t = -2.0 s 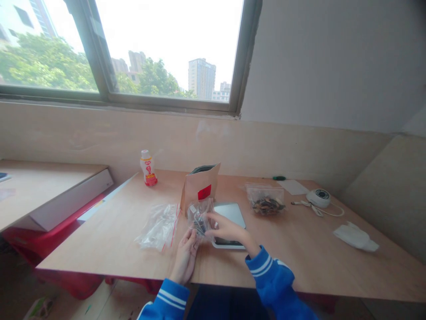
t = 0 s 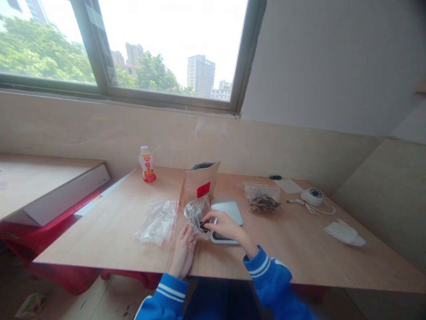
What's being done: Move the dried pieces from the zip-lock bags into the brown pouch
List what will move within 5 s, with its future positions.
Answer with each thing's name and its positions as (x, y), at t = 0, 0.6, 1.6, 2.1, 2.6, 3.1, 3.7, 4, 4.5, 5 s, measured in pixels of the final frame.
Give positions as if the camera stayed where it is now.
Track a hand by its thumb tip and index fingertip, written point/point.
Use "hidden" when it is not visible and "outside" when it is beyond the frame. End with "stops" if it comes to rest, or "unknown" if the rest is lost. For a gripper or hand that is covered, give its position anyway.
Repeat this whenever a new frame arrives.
clear zip-lock bag: (198, 218) (198, 218) (197, 216) (197, 217) (198, 218) (200, 220) (203, 227) (191, 230) (196, 223) (156, 220)
clear zip-lock bag: hidden hidden hidden hidden hidden hidden hidden hidden (268, 196) (258, 196)
dark dried pieces: (203, 225) (205, 159) hidden hidden hidden hidden hidden hidden hidden hidden
dark dried piece: hidden hidden (200, 218) (213, 176) hidden hidden hidden hidden hidden hidden
left hand: (191, 228)/(190, 222) (191, 226)/(192, 220) (192, 227)/(192, 222) (191, 226)/(192, 220) (191, 227)/(192, 220) (195, 229)/(194, 221) (196, 215)/(198, 211) (186, 210)/(186, 212) (194, 229)/(188, 221) (145, 216)/(127, 210)
right hand: (205, 224)/(202, 222) (209, 160)/(206, 160) (201, 222)/(195, 214) (212, 180)/(211, 174) (210, 175)/(207, 166) (207, 224)/(216, 207) (217, 236)/(221, 220) (206, 249)/(206, 245) (212, 239)/(210, 236) (266, 190)/(263, 185)

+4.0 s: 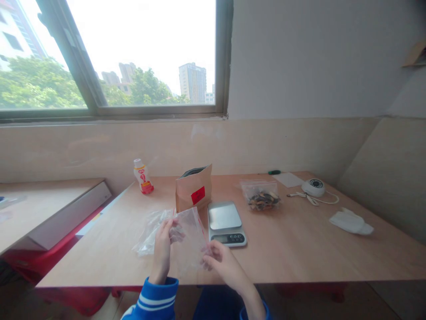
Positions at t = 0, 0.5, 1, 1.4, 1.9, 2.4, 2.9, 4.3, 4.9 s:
clear zip-lock bag: (189, 238) (193, 230) (153, 231) (161, 231) (161, 228) (159, 230) (159, 230) hidden hidden
clear zip-lock bag: hidden (260, 194) (254, 195) (259, 197) (273, 207) (207, 244) (194, 241) (208, 233) (193, 224)
left hand: (177, 219)/(179, 221) (186, 238)/(183, 229) (140, 229)/(123, 225) (158, 243)/(162, 233) (161, 232)/(160, 224) (194, 239)/(195, 260) (202, 243)/(200, 260) (191, 234)/(201, 231) (185, 221)/(191, 214)
right hand: (201, 257)/(202, 252) (206, 246)/(206, 242) (261, 187)/(258, 182) (267, 195)/(267, 194) (283, 202)/(279, 205) (217, 235)/(213, 242) (194, 247)/(197, 264) unknown

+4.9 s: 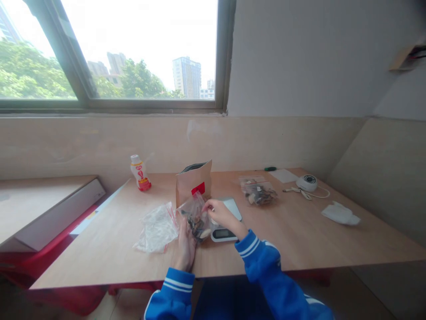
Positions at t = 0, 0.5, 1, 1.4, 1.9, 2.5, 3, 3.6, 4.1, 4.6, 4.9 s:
bunch of brown dried slices: hidden hidden (203, 215) (204, 208) (205, 168) (195, 165) (195, 169) hidden hidden hidden hidden
left hand: (187, 217)/(193, 210) (193, 220)/(195, 214) (190, 219)/(194, 212) (188, 219)/(194, 211) (187, 219)/(194, 213) (186, 220)/(195, 214) (187, 219)/(195, 213) (186, 221)/(195, 215) (190, 231)/(190, 216) (194, 222)/(193, 219) (190, 221)/(193, 218)
right hand: (209, 209)/(202, 212) (201, 215)/(192, 208) (202, 223)/(201, 214) (204, 212)/(207, 202) (206, 170)/(212, 163) (198, 165)/(197, 161) (205, 170)/(199, 171) (204, 169)/(196, 171) (197, 218)/(194, 221) (197, 229)/(187, 225) (200, 234)/(190, 218)

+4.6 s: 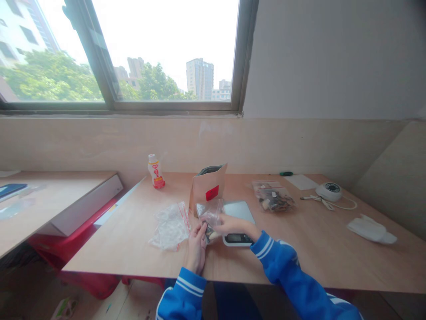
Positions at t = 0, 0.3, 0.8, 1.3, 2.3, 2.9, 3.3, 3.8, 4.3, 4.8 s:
dark dried pieces: hidden hidden hidden (215, 220) (210, 167) hidden hidden hidden hidden hidden
pale and dark dried pieces: hidden hidden hidden hidden hidden hidden (212, 233) (214, 225) (220, 223) (221, 218)
left hand: (207, 224)/(206, 220) (204, 222)/(206, 219) (203, 223)/(207, 220) (204, 222)/(207, 219) (201, 221)/(204, 217) (200, 222)/(205, 217) (208, 231)/(207, 216) (213, 229)/(207, 217) (213, 229)/(209, 231) (209, 227)/(207, 222)

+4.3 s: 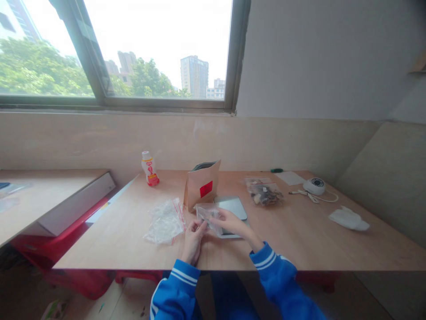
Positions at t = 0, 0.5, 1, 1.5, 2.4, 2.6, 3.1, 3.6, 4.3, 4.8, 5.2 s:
clear zip-lock bag: (209, 220) (210, 215) (209, 214) (210, 215) (218, 218) (218, 222) (197, 222) (167, 219) (169, 215) stops
clear zip-lock bag: hidden hidden hidden hidden hidden hidden hidden (267, 190) (268, 193) (280, 182) (232, 223)
pale and dark dried pieces: (214, 216) (214, 212) (209, 158) hidden hidden hidden hidden hidden hidden hidden hidden
left hand: (206, 223)/(203, 225) (203, 220)/(201, 216) (201, 221)/(198, 217) (202, 220)/(199, 217) (204, 225)/(210, 219) (205, 213)/(208, 213) (196, 220)/(193, 216) (156, 213)/(144, 212) (172, 224)/(172, 217) (206, 221)/(208, 216) (217, 225)/(214, 223)
right hand: (209, 219)/(209, 218) (215, 212)/(216, 210) (210, 160)/(209, 159) (206, 159)/(203, 154) (227, 222)/(227, 213) (225, 227)/(224, 217) (213, 228)/(211, 221) (233, 219)/(226, 220) (266, 200)/(264, 195) (291, 184)/(283, 183) (250, 210)/(243, 211)

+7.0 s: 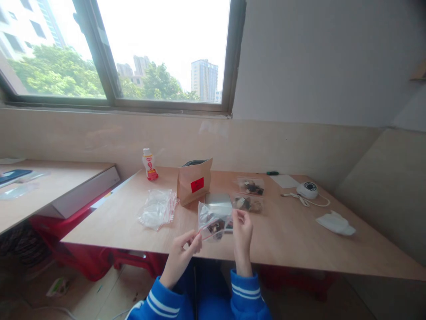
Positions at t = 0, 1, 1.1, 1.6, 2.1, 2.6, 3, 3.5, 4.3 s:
clear zip-lock bag: (215, 221) (185, 209) (187, 209) (190, 211) (187, 210) (184, 207) (182, 209) stops
bunch of curled dried strips: hidden hidden hidden (193, 212) (192, 199) (204, 164) (203, 161) (199, 161) hidden
right hand: (233, 209)/(233, 212) (192, 213)/(186, 203) (188, 216)/(181, 203) (188, 213)/(184, 207) (191, 200)/(191, 194) (207, 160)/(205, 157) (199, 158)/(202, 160) (197, 159)/(198, 159) (192, 158)/(188, 158)

